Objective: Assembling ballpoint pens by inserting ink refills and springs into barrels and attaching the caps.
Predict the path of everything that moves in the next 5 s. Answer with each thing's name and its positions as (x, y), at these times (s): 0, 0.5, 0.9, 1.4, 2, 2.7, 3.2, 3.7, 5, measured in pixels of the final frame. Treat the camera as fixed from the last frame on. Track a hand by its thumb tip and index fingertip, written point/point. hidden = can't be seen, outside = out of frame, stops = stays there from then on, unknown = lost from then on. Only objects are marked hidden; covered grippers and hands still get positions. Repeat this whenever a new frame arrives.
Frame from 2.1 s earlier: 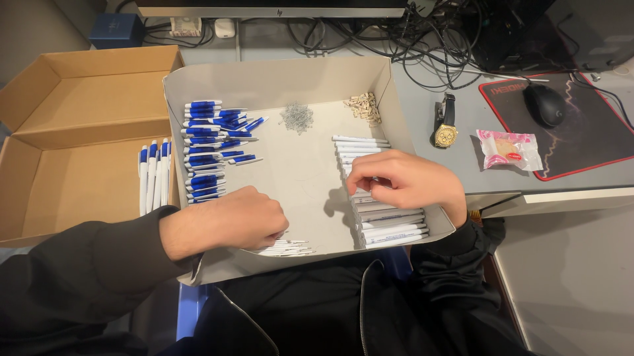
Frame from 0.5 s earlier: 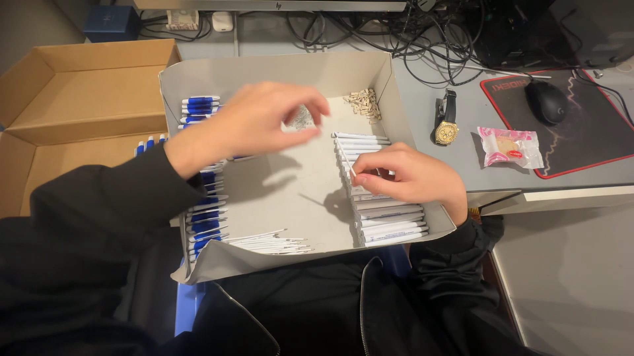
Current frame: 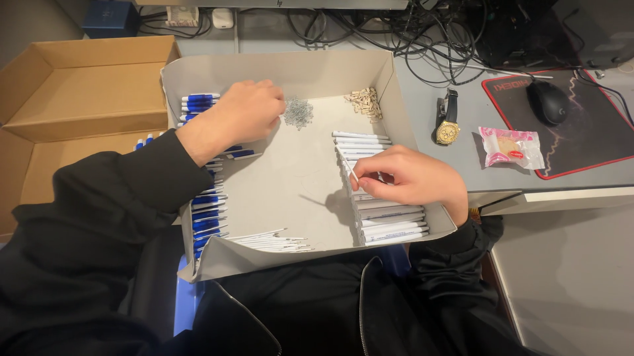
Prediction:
left hand: (274, 118)/(276, 116) (275, 124)/(285, 114) (277, 127)/(284, 115) (287, 129)/(296, 117) (288, 132)/(297, 116) (270, 85)/(275, 91) (279, 80)/(277, 85) (285, 80)/(292, 76) (283, 91)/(283, 100)

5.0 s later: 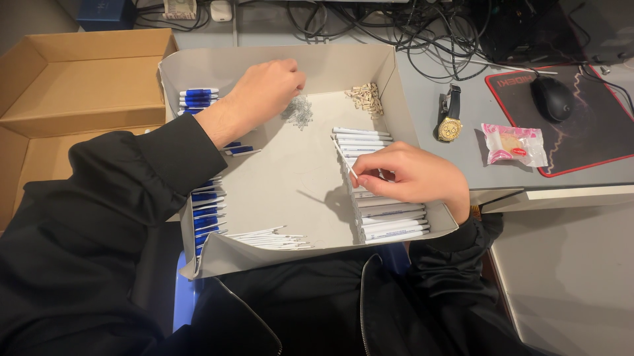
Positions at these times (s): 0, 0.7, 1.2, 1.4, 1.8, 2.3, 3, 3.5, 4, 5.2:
thin white ink refill: (347, 162) (347, 162) (348, 162) (347, 161) (347, 162) (348, 162) (349, 162) (349, 163) (349, 163) (349, 133)
left hand: (283, 86)/(283, 95) (278, 90)/(292, 87) (264, 93)/(282, 97) (264, 92)/(283, 96) (285, 93)/(294, 89) (289, 88)/(289, 94) (284, 87)/(290, 93) (271, 90)/(294, 90) (286, 87)/(292, 90) (312, 123)/(310, 122)
right hand: (363, 178)/(358, 188) (362, 178)/(359, 188) (364, 178)/(359, 188) (362, 178)/(358, 187) (363, 178)/(359, 187) (362, 178)/(359, 188) (362, 178)/(359, 188) (363, 178)/(359, 188) (362, 178)/(359, 188) (375, 166)/(348, 149)

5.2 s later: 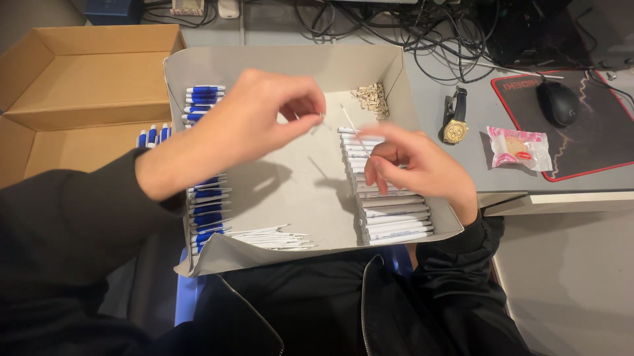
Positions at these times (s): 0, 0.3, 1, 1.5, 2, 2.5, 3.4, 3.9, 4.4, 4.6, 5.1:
small metal spring: (325, 123) (348, 152) (369, 157) (360, 156) (360, 159) (362, 158) (361, 157) (362, 157) (362, 154) (360, 154) (357, 156)
left hand: (319, 121)/(318, 120) (342, 153)/(340, 155) (367, 164)/(366, 164) (356, 159)/(358, 156) (354, 163)/(359, 154) (354, 165)/(363, 157) (354, 162)/(366, 157) (356, 165)/(362, 157) (359, 156)/(361, 149) (353, 158)/(360, 151) (344, 153)/(346, 156)
right hand: (380, 165)/(354, 148) (368, 168)/(356, 174) (365, 171)/(364, 187) (369, 164)/(358, 178) (369, 166)/(356, 171) (367, 163)/(359, 168) (368, 161)/(367, 180) (369, 162)/(363, 165) (370, 160)/(364, 162) (370, 158)/(365, 160) (371, 154)/(364, 161)

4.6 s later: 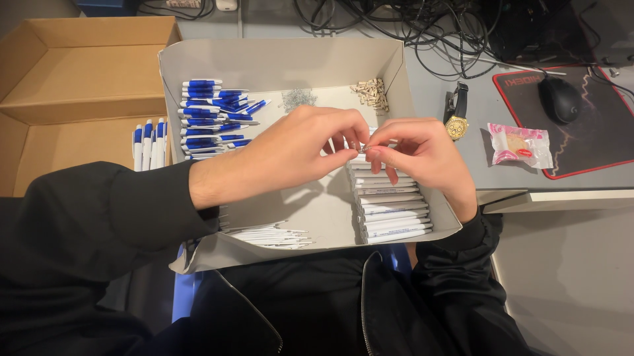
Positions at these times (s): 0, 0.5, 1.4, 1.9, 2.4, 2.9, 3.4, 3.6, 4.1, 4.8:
small metal spring: (362, 149) (359, 151) (361, 151) (286, 217) (286, 217) (286, 217) (286, 217) hidden hidden hidden
left hand: (354, 152)/(362, 146) (346, 147)/(347, 151) (349, 151)/(356, 147) (330, 150)/(328, 154) (277, 89)/(279, 98) (281, 123)/(283, 125) (278, 212)/(280, 211) (281, 212)/(279, 213) (280, 223)/(283, 224) (285, 212)/(281, 214)

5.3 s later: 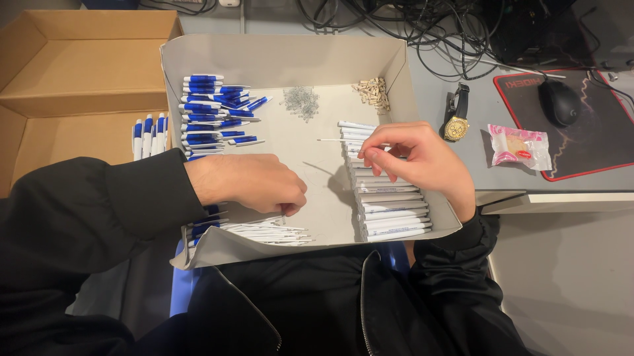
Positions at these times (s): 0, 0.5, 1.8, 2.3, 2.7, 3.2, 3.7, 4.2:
thin white ink refill: (351, 140) (351, 141) hidden (341, 153) (336, 166) stops
small metal spring: hidden hidden hidden hidden (270, 157) (280, 164) (289, 166) (293, 171)
left hand: (281, 209)/(280, 213) (288, 171)/(287, 170) (348, 162)/(336, 165) (315, 146)/(298, 154) (258, 157)/(257, 162) (272, 165)/(267, 167) (278, 168)/(274, 170) (283, 170)/(278, 173)
right hand: (371, 153)/(363, 160) (371, 152)/(364, 161) (366, 172)/(360, 177) (368, 162)/(345, 161) (368, 156)/(350, 162) (369, 160)/(360, 166) stops

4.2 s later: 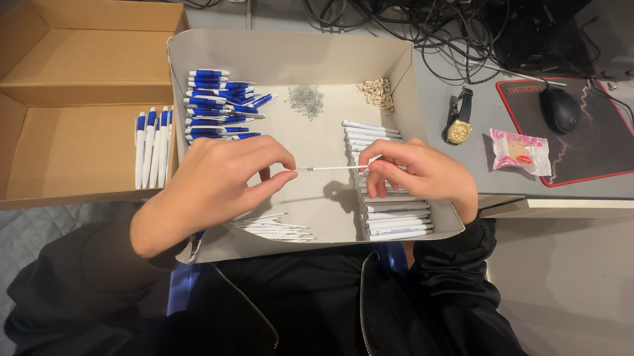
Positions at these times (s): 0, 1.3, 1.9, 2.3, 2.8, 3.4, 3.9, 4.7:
thin white ink refill: (341, 167) (340, 191) (326, 201) (310, 190) (295, 199) (276, 209) stops
small metal spring: (304, 170) hidden hidden hidden (285, 178) hidden hidden hidden
left hand: (291, 169)/(286, 171) (327, 192)/(326, 193) (312, 198)/(312, 199) (298, 188)/(295, 192) (268, 175)/(271, 174) (265, 191)/(267, 194) (272, 201)/(271, 204) (256, 215)/(253, 214)
right hand: (373, 165)/(365, 172) (365, 189)/(362, 192) (363, 193)/(356, 194) (363, 194)/(353, 193) (364, 192)/(354, 192) (362, 187)/(358, 192) (372, 180)/(366, 191) (384, 170)/(382, 176)

